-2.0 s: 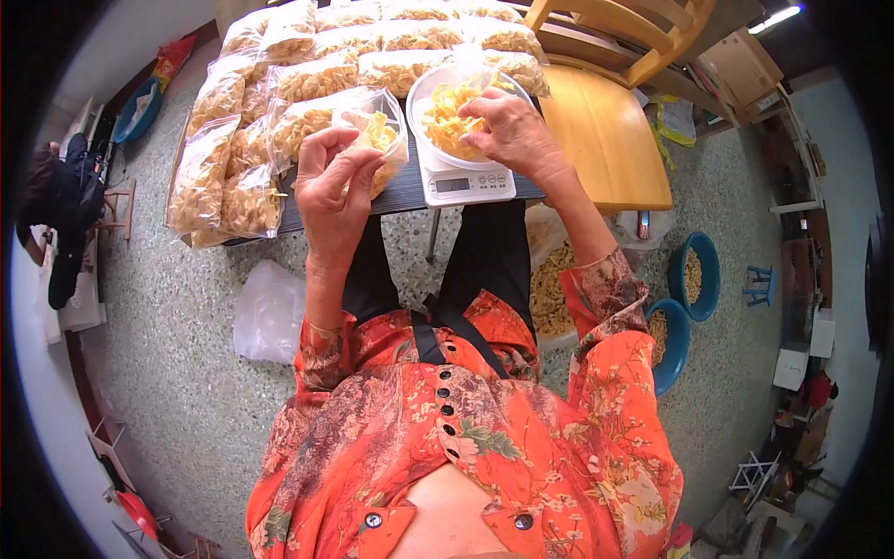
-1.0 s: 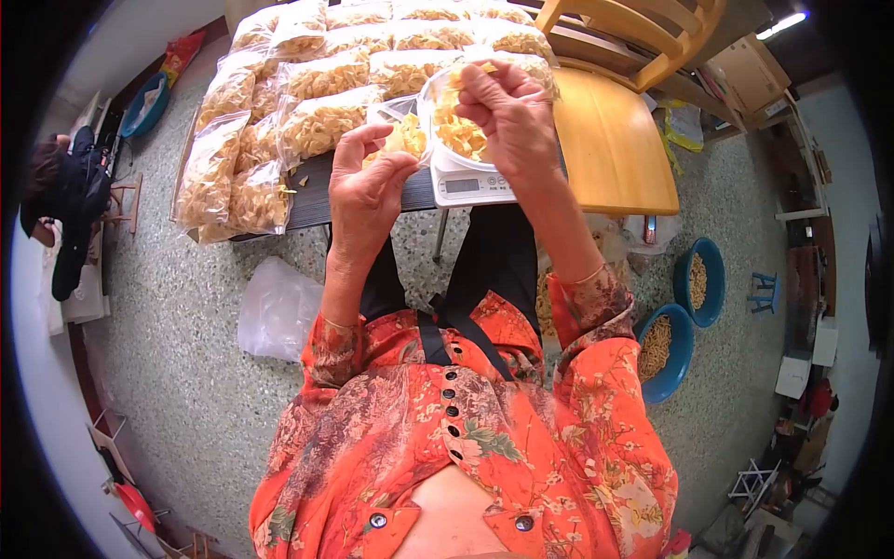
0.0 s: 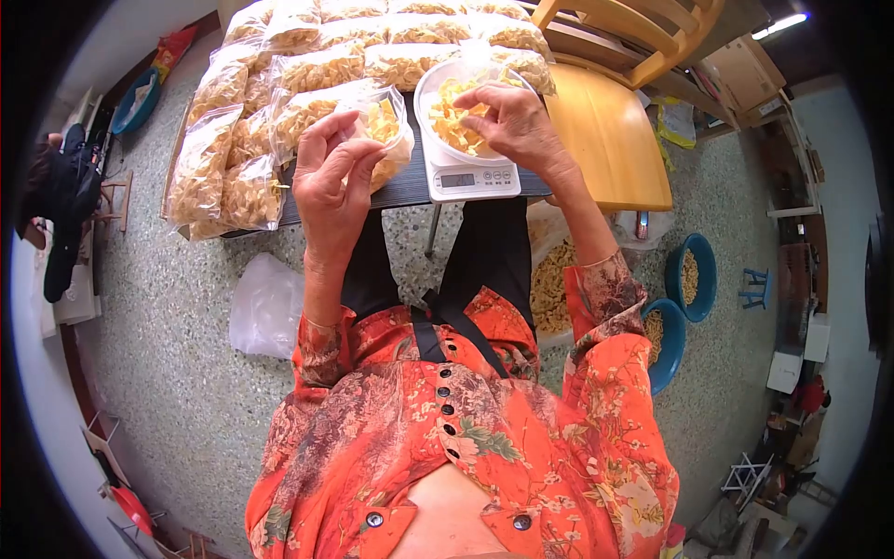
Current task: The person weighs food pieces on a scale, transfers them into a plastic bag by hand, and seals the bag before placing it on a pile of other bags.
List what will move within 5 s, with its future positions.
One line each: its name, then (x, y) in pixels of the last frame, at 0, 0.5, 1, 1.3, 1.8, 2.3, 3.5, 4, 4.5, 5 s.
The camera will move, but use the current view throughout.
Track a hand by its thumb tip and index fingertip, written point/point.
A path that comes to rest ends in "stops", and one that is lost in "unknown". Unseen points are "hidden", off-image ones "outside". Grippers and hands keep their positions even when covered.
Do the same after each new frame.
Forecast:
handful of yellow food strips: hidden (450, 117) (500, 85) (426, 93) (382, 131) hidden hidden hidden hidden hidden
handful of yellow food strips: hidden hidden hidden hidden hidden hidden (488, 97) (418, 98) hidden hidden
left hand: (378, 154)/(378, 142) (383, 156)/(382, 143) (400, 158)/(400, 147) (408, 160)/(407, 150) (396, 158)/(392, 145) (387, 154)/(386, 144) (379, 151)/(382, 140) (396, 156)/(399, 144) (395, 153)/(396, 142) (381, 153)/(383, 142)
right hand: (468, 109)/(460, 98) (449, 124)/(447, 113) (514, 72)/(513, 72) (438, 85)/(438, 81) (412, 140)/(388, 134) (491, 108)/(482, 96) (493, 83)/(491, 82) (429, 88)/(427, 86) (399, 135)/(388, 133) (469, 95)/(460, 89)

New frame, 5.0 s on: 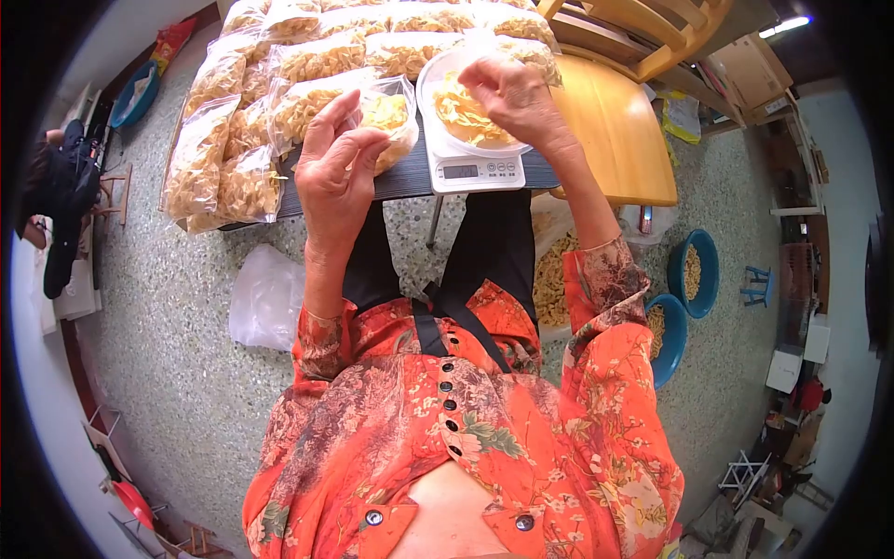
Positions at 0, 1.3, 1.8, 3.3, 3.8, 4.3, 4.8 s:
handful of yellow food strips: hidden (459, 91) (486, 59) hidden hidden hidden hidden
handful of yellow food strips: hidden hidden hidden hidden hidden (489, 90) (502, 77)
right hand: (473, 85)/(464, 79) (460, 89)/(463, 82) (502, 54)/(492, 53) (487, 121)/(497, 98) (493, 100)/(496, 94) (487, 92)/(500, 86) (512, 64)/(513, 67)

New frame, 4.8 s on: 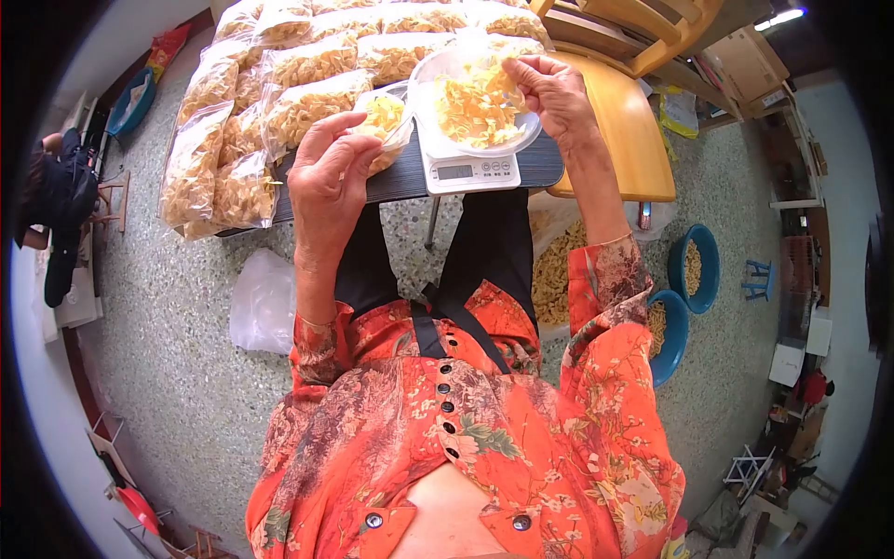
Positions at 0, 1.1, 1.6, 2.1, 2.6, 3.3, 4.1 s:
clear plastic bag of yellow food pieces: (381, 126) (366, 145) (364, 134) (369, 132) (372, 132) (355, 137) (334, 149)
handful of yellow food strips: (496, 75) (358, 122) hidden hidden hidden hidden hidden
handful of yellow food strips: hidden hidden hidden (454, 97) (485, 65) (357, 117) hidden
left hand: (375, 149)/(375, 138) (365, 147)/(361, 136) (351, 146)/(348, 137) (359, 148)/(355, 140) (362, 147)/(359, 140) (352, 147)/(348, 140) (314, 123)/(309, 118)
right hand: (505, 62)/(507, 65) (370, 127)/(371, 127) (438, 83)/(424, 73) (446, 98)/(464, 88) (492, 61)/(494, 62) (369, 113)/(369, 102) (381, 103)/(368, 97)

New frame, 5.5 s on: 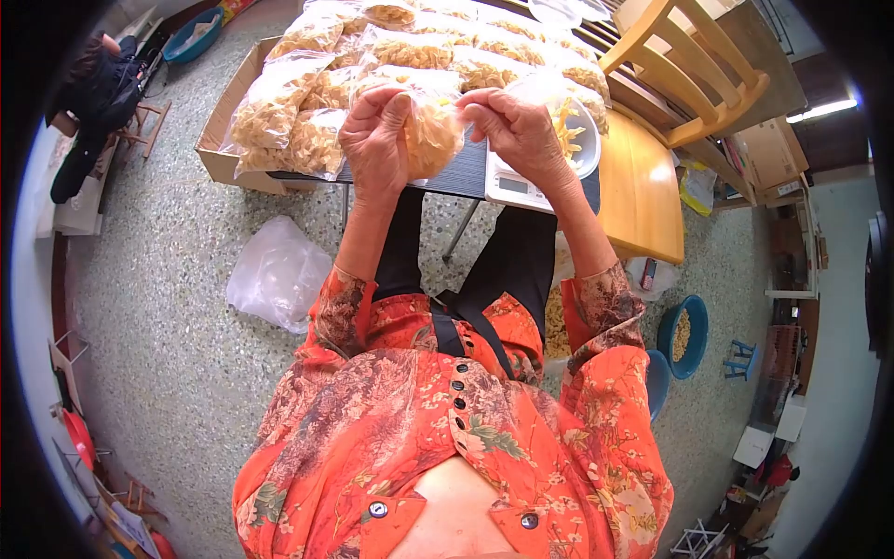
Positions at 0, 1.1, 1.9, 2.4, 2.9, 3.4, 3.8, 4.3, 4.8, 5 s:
clear plastic bag of yellow food pieces: (432, 134) (443, 154) (406, 199) (422, 207) (442, 150) (450, 138) (464, 136) (468, 138) stops
left hand: (404, 99)/(400, 93) (417, 141)/(400, 134) (474, 163)/(466, 153) (470, 175)/(463, 166) (436, 139)/(430, 122) (437, 124)/(435, 112) (443, 132)/(443, 122) (451, 142)/(454, 130) (451, 146)/(460, 134) (450, 149)/(461, 137)
right hand: (464, 118)/(461, 99) (469, 102)/(472, 97) (444, 225)/(436, 172) (441, 217)/(433, 175) (470, 123)/(462, 114) (467, 128)/(473, 113) (518, 124)/(520, 104) (541, 153)/(542, 131) (533, 154)/(536, 127) (523, 152)/(524, 134)

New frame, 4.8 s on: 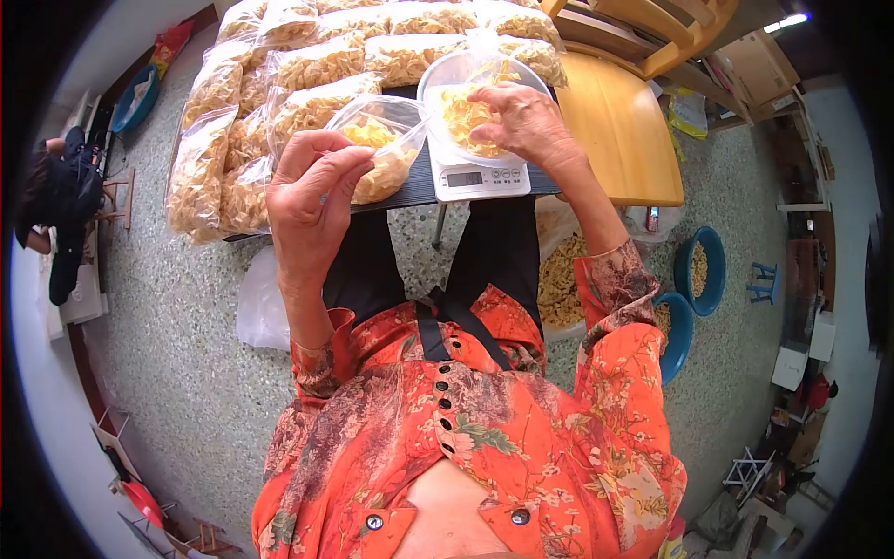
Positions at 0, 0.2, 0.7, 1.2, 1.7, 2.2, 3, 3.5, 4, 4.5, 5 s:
clear plastic bag of yellow food pieces: (381, 148) (384, 150) (386, 145) (387, 140) (371, 155) (360, 152) (369, 150) (368, 150) (369, 146) (376, 138) (379, 136)
handful of yellow food strips: hidden (460, 116) (492, 83) (483, 69) (367, 127) hidden hidden hidden hidden hidden hidden
handful of yellow food strips: hidden hidden hidden hidden hidden hidden (452, 110) (450, 105) (492, 82) (473, 59) (451, 49)
left hand: (365, 164)/(367, 151) (366, 167)/(369, 153) (373, 160)/(374, 147) (384, 150)/(384, 138) (366, 158)/(363, 144) (348, 155)/(347, 144) (352, 157)/(357, 144) (357, 158)/(359, 146) (360, 154)/(360, 140) (374, 151)/(373, 139) (376, 149)/(377, 138)
right hand: (477, 130)/(475, 100) (467, 130)/(463, 110) (500, 83)/(498, 81) (490, 69)/(479, 70) (399, 124)/(396, 128) (487, 126)/(479, 106) (462, 120)/(461, 114) (463, 112)/(464, 105) (509, 69)/(504, 64) (506, 53)/(495, 49) (496, 42)/(480, 40)

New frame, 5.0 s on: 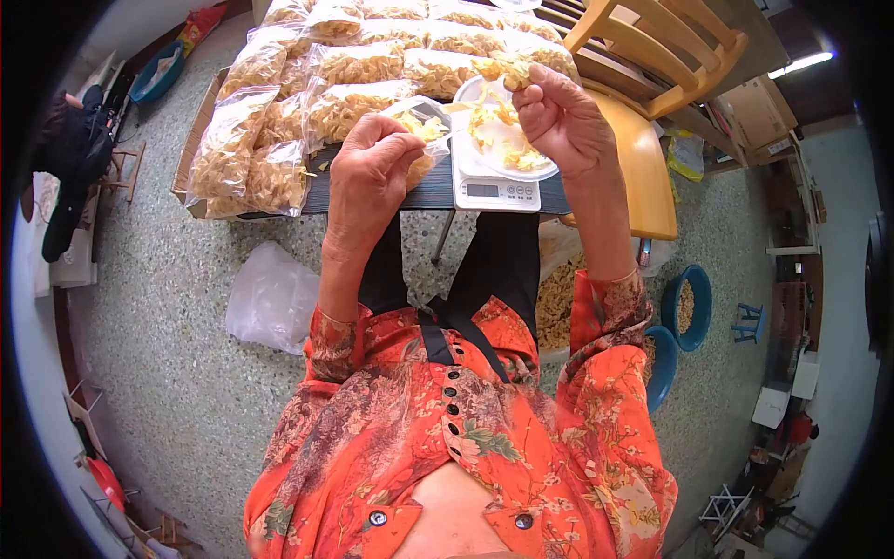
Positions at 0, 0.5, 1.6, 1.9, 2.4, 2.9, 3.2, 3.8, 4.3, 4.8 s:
clear plastic bag of yellow food pieces: (420, 140) (414, 147) (406, 145) (409, 146) (413, 144) (417, 143) (417, 143) (403, 146) stops
handful of yellow food strips: (500, 71) (414, 121) hidden hidden hidden hidden hidden hidden hidden hidden
handful of yellow food strips: hidden hidden (513, 111) (512, 117) (494, 130) (524, 110) (461, 96) hidden hidden hidden
left hand: (415, 151)/(418, 141) (406, 156)/(410, 147) (397, 153)/(398, 144) (399, 154)/(400, 145) (405, 157)/(407, 146) (408, 156)/(409, 147) (406, 159)/(413, 149) (396, 159)/(395, 149) (398, 159)/(399, 151) (401, 160)/(402, 151)
right hand: (541, 72)/(527, 67) (433, 119)/(431, 116) (531, 152)/(533, 142) (520, 133)/(524, 122) (495, 147)/(505, 135) (536, 98)/(534, 100) (471, 98)/(467, 91) (469, 109)/(459, 102) (527, 123)/(521, 117) (513, 127)/(527, 120)

